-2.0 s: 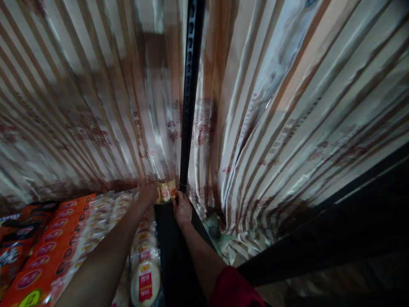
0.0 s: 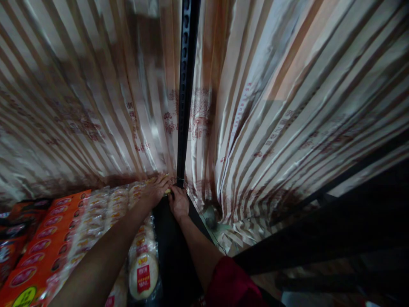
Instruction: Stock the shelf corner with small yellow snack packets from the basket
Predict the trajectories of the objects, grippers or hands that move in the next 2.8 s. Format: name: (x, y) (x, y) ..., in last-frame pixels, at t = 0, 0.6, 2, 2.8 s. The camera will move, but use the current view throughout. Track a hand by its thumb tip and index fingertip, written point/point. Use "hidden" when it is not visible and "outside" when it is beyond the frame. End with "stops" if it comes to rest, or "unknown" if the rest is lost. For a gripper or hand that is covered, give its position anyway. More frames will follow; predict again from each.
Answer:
left hand: (165, 189)/(172, 183) (166, 188)/(173, 184) (178, 231)/(182, 215) (181, 295)/(187, 261)
right hand: (171, 195)/(169, 186) (174, 195)/(172, 188) (181, 218)/(176, 214) (185, 262)/(177, 254)

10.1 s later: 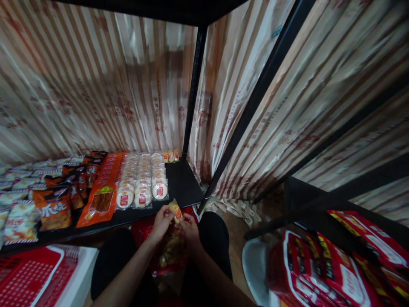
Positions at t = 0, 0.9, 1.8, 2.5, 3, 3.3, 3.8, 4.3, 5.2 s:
small yellow snack packet: (176, 213) (182, 186) (184, 167) (183, 156) stops
left hand: (176, 211)/(173, 212) (180, 190)/(180, 189) (181, 173)/(182, 171) (183, 165)/(184, 164) (183, 166)/(183, 164) (182, 167)/(182, 165) stops

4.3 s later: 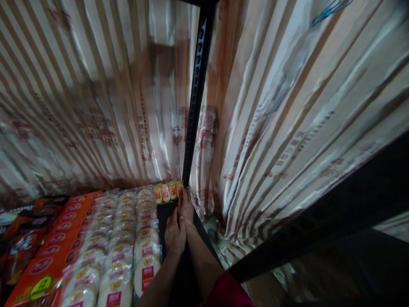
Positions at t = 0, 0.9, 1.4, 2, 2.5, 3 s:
left hand: (180, 217)/(177, 209) (180, 218)/(177, 210) (179, 218)/(177, 210) (185, 239)/(184, 232) (190, 276)/(186, 260) outside/(188, 300)
right hand: (182, 199)/(182, 189) (183, 202)/(181, 189) (184, 204)/(178, 195) (186, 224)/(179, 219) (188, 254)/(179, 247) (188, 298)/(177, 285)

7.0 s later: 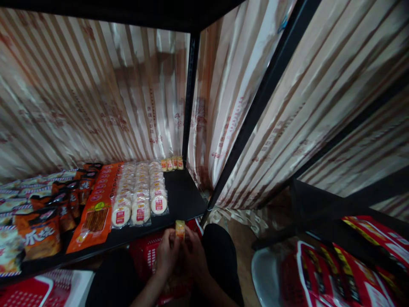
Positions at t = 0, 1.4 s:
small yellow snack packet: (180, 230) (182, 197)
left hand: (176, 236)/(177, 235) (179, 202)/(178, 196)
right hand: (184, 240)/(183, 228) (185, 205)/(183, 195)

